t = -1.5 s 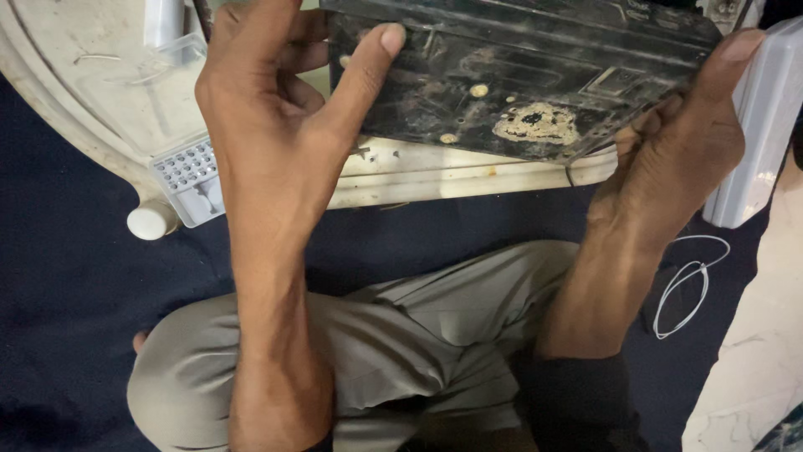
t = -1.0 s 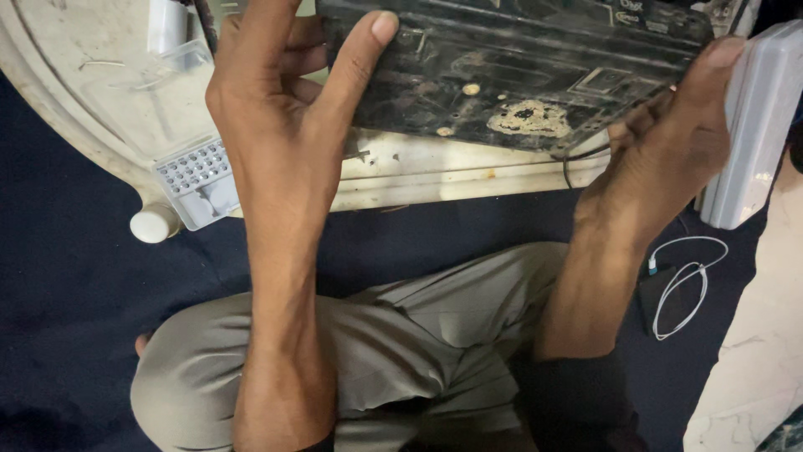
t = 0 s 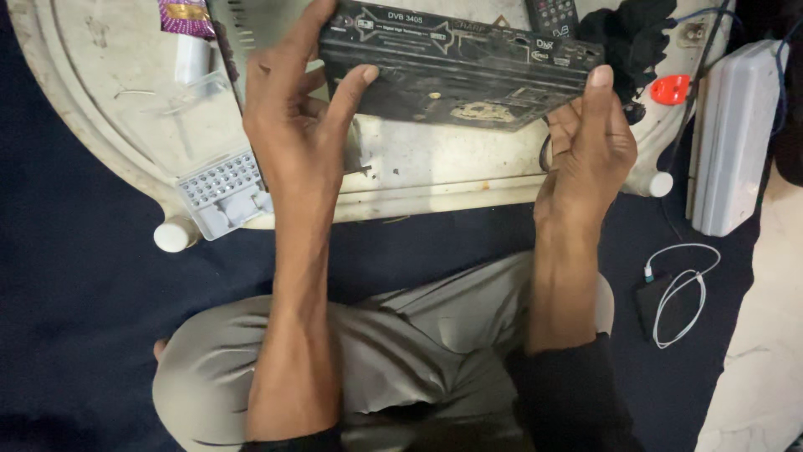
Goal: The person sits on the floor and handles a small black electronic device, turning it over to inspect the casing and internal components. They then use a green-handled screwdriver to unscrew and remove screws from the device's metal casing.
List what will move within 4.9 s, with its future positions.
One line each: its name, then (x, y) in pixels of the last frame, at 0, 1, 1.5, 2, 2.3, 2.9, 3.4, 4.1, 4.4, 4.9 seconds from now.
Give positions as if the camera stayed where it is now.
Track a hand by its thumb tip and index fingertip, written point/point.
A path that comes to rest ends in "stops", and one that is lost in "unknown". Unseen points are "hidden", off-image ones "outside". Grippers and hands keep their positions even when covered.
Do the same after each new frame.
left hand: (373, 72)/(323, 9) (373, 76)/(322, 16) (372, 72)/(322, 16) (374, 73)/(324, 10) (375, 69)/(327, 1) (374, 66)/(330, 3) (378, 71)/(330, 3) (374, 66)/(330, 2) (373, 67)/(334, 1) (299, 57)/(264, 16)
right hand: (605, 75)/(574, 108) (595, 90)/(622, 55) (517, 94)/(564, 61) (494, 93)/(547, 54) (483, 89)/(522, 62) (470, 85)/(500, 52) (460, 85)/(477, 57) (462, 78)/(477, 60) stops

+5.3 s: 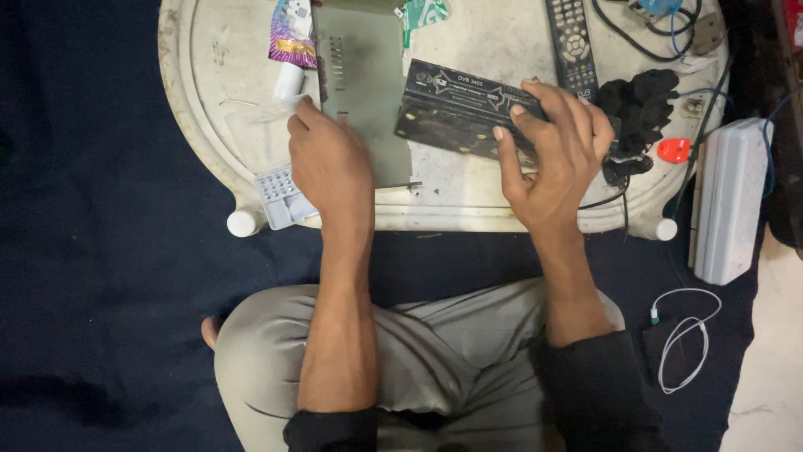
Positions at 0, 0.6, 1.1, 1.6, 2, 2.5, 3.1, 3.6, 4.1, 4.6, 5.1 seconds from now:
black set-top box: (494, 113) (493, 117) (496, 116) (504, 117) (498, 120) (491, 118) (503, 114) (500, 114) (477, 110) stops
grey vented metal cover: (364, 90) (368, 97) (380, 71) (492, 34) (543, 74) (525, 83) (529, 73) (523, 68) (484, 73) (479, 48) (465, 36)
left hand: (341, 122)/(305, 103) (339, 115)/(328, 108) (367, 83)/(359, 74) (436, 56)/(452, 33) (495, 59)/(514, 40) (491, 77)/(505, 58) (477, 72)/(491, 57) (487, 63)/(488, 49) (426, 61)/(403, 25) (399, 85)/(394, 60) (381, 28)/(359, 21)
right hand: (501, 130)/(515, 117) (502, 136)/(517, 122) (502, 136)/(513, 122) (500, 139)/(513, 123) (496, 134)/(511, 120) (491, 134)/(503, 126) (484, 129)/(490, 125) (478, 132)/(488, 122) (477, 131)/(489, 122) (479, 126)/(493, 113) (478, 127)/(492, 115)

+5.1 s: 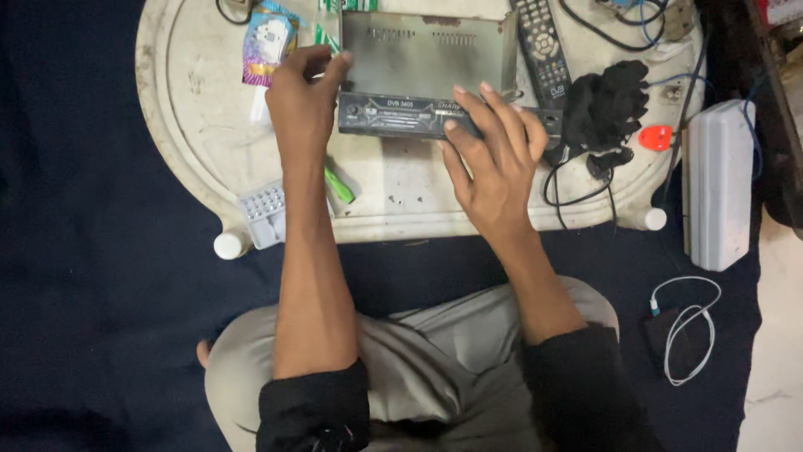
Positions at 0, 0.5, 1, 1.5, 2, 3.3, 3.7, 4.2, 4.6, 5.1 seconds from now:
grey vented metal cover: (427, 53) (437, 51) (439, 54) (446, 64) (449, 70) (452, 77) stops
left hand: (345, 53)/(326, 48) (345, 82)/(330, 53) (347, 103)/(340, 55) (339, 110)/(344, 53) (337, 114)/(342, 57) (403, 151)/(371, 77) (409, 113)/(359, 62) (405, 112)/(350, 57) (330, 71)/(351, 54) (355, 80)/(360, 78)
right hand: (442, 140)/(452, 128) (441, 134)/(449, 121) (444, 138)/(452, 123) (444, 143)/(454, 121) (446, 143)/(459, 119) (454, 137)/(467, 113) (454, 138)/(463, 120) (455, 134)/(466, 119) (455, 134)/(464, 119) (455, 151)/(465, 130)

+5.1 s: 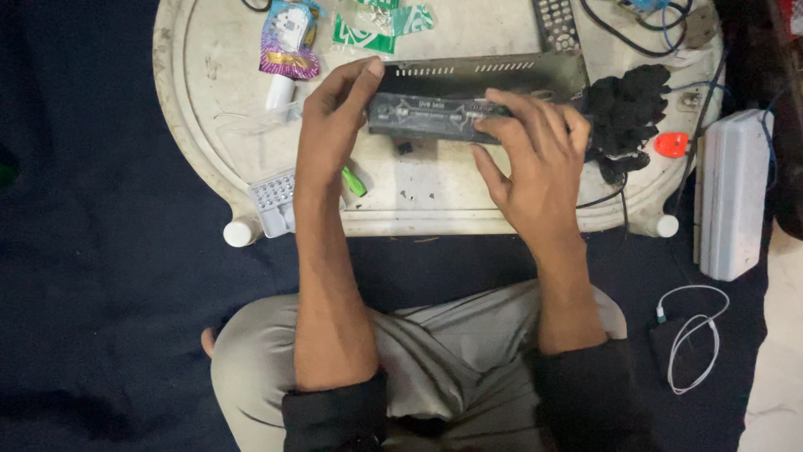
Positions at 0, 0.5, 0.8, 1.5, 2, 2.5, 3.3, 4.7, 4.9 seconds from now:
black set-top box: (467, 121) (450, 168) (449, 157) (460, 169) (455, 188) stops
grey vented metal cover: (470, 73) (459, 97) (461, 80) (480, 107) (461, 114) (456, 125) (449, 131) (459, 156) (466, 137)
left hand: (376, 72)/(380, 71) (364, 96)/(355, 89) (365, 99)/(358, 94) (402, 144)/(394, 119) (395, 130)/(374, 115) (376, 139)/(370, 120) (373, 144)/(365, 132) (379, 139)/(355, 97) (368, 139)/(351, 94)
right hand: (474, 148)/(486, 127) (460, 215)/(454, 178) (462, 197)/(442, 175) (473, 193)/(478, 172) (547, 152)/(542, 149) (533, 166)/(548, 155) (521, 168)/(539, 162) (523, 167)/(575, 127) (541, 165)/(575, 129)

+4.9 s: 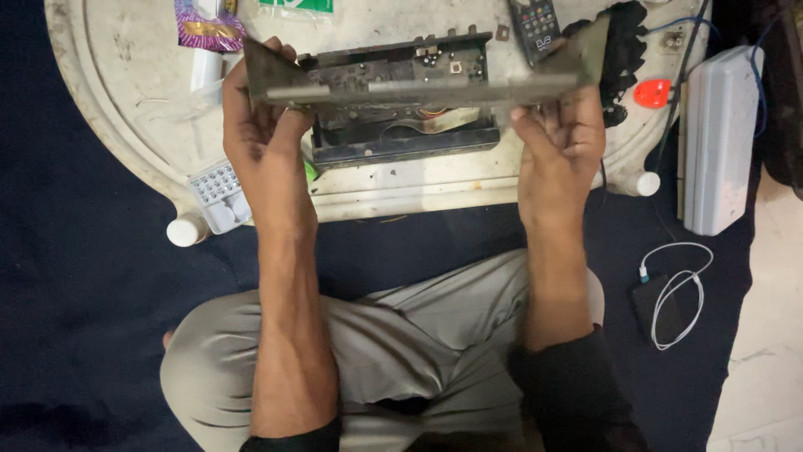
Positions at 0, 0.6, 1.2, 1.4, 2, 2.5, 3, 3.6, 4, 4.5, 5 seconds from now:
grey vented metal cover: (420, 90) (425, 85) (434, 63) (448, 63) (472, 58) (414, 92) (403, 28) (422, 37) (418, 43) (405, 67) (403, 68)
left hand: (304, 103)/(274, 47) (307, 117)/(283, 54) (312, 113)/(310, 85) (335, 116)/(331, 92) (421, 154)/(394, 125) (349, 100)/(361, 88) (360, 102)/(359, 72) (276, 85)/(325, 100) (299, 89)/(299, 88) (308, 101)/(300, 117) (314, 95)/(305, 105)
right hand: (513, 118)/(550, 70) (526, 101)/(553, 50) (564, 82)/(567, 65) (555, 95)/(563, 58) (470, 128)/(527, 48) (488, 166)/(471, 74) (518, 104)/(512, 71) (548, 77)/(530, 58) (536, 82)/(526, 45) (504, 87)/(506, 63) (494, 82)/(500, 56)

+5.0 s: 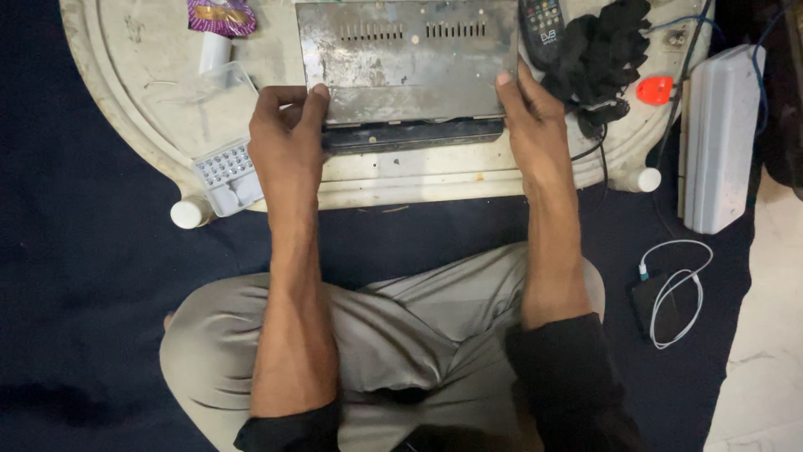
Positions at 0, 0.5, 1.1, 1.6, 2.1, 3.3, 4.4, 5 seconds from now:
grey vented metal cover: (409, 63) (400, 56) (400, 53) (405, 58) (403, 41) (404, 32) stops
left hand: (319, 89)/(310, 99) (307, 81)/(303, 84) (310, 73)/(309, 93) (320, 78)/(304, 91) (321, 71)/(299, 75) (315, 49)/(293, 53) (317, 46)/(296, 81) (310, 50)/(308, 86)
right hand: (499, 78)/(505, 53) (495, 68)/(505, 36) (507, 68)/(510, 42) (511, 76)/(513, 51) (515, 60)/(500, 51) (516, 58)/(504, 58) (502, 64)/(499, 68) (498, 69)/(495, 73)

